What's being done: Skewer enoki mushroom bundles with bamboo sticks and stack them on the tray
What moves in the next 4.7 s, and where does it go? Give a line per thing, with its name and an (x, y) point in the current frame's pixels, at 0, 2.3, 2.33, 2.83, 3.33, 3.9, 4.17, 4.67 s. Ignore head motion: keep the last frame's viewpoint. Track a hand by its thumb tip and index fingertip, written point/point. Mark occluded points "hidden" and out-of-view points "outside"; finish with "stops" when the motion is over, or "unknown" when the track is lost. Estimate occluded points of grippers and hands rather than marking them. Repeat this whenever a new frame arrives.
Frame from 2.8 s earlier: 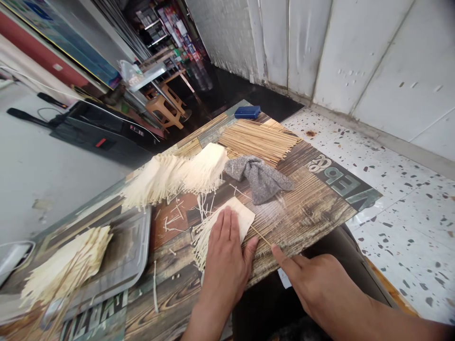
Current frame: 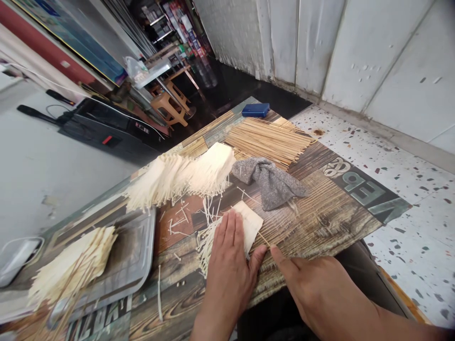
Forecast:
enoki mushroom bundle: (235, 227) (166, 248) (154, 254) outside (59, 270) (66, 268) stops
bamboo skewer: (264, 241) (154, 284) (145, 278) outside (53, 316) hidden hidden hidden
left hand: (262, 247)/(243, 215) (134, 302)/(111, 270) (135, 296)/(114, 267) (186, 270)/(187, 247) (193, 272)/(198, 251) (192, 252)/(200, 247) (173, 208)/(172, 211) (233, 159)/(222, 148)
right hand: (296, 282)/(272, 249) (180, 312)/(156, 286) (172, 306)/(154, 281) outside (52, 286)/(69, 268) (285, 135)/(288, 126) (289, 136)/(291, 127) unknown

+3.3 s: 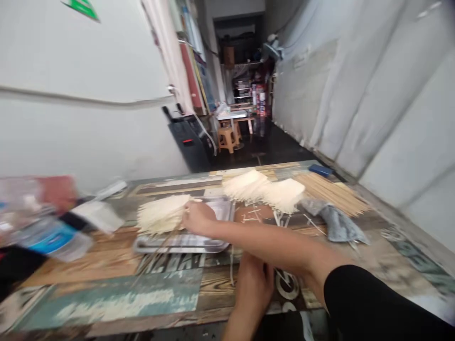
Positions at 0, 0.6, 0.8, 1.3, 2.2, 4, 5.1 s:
enoki mushroom bundle: (286, 193) (286, 193) (286, 193) (291, 192) hidden (303, 240) (301, 238)
bamboo skewer: hidden hidden hidden hidden (370, 215) hidden (345, 281)
left hand: (266, 261)/(270, 247) (272, 244)/(272, 245) (266, 206)/(264, 208) (302, 195)/(294, 184) unknown
right hand: (180, 217)/(185, 212) (350, 196)/(351, 191) (347, 198)/(349, 193) unknown

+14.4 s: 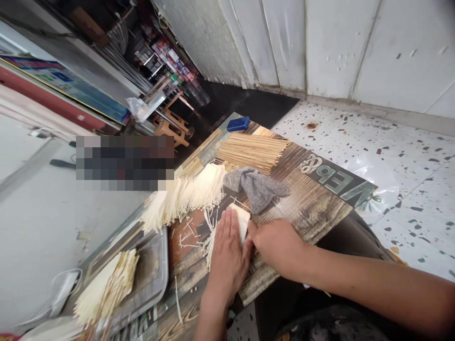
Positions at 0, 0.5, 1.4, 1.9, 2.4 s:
enoki mushroom bundle: (233, 225) (233, 225) (193, 214) (219, 220) (237, 229)
bamboo skewer: (251, 228) (254, 228) (221, 227) (234, 252) (251, 254)
left hand: (246, 238)/(237, 211) (245, 238)/(233, 212) (230, 248)/(188, 220) (204, 266)/(212, 228) (252, 285)/(235, 255)
right hand: (262, 237)/(254, 232) (272, 243)/(262, 235) (243, 253)/(225, 232) (262, 270)/(238, 256) (276, 263)/(255, 252)

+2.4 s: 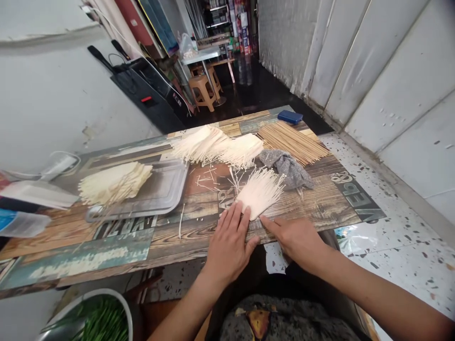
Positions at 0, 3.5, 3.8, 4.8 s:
enoki mushroom bundle: (259, 193) (267, 198) stops

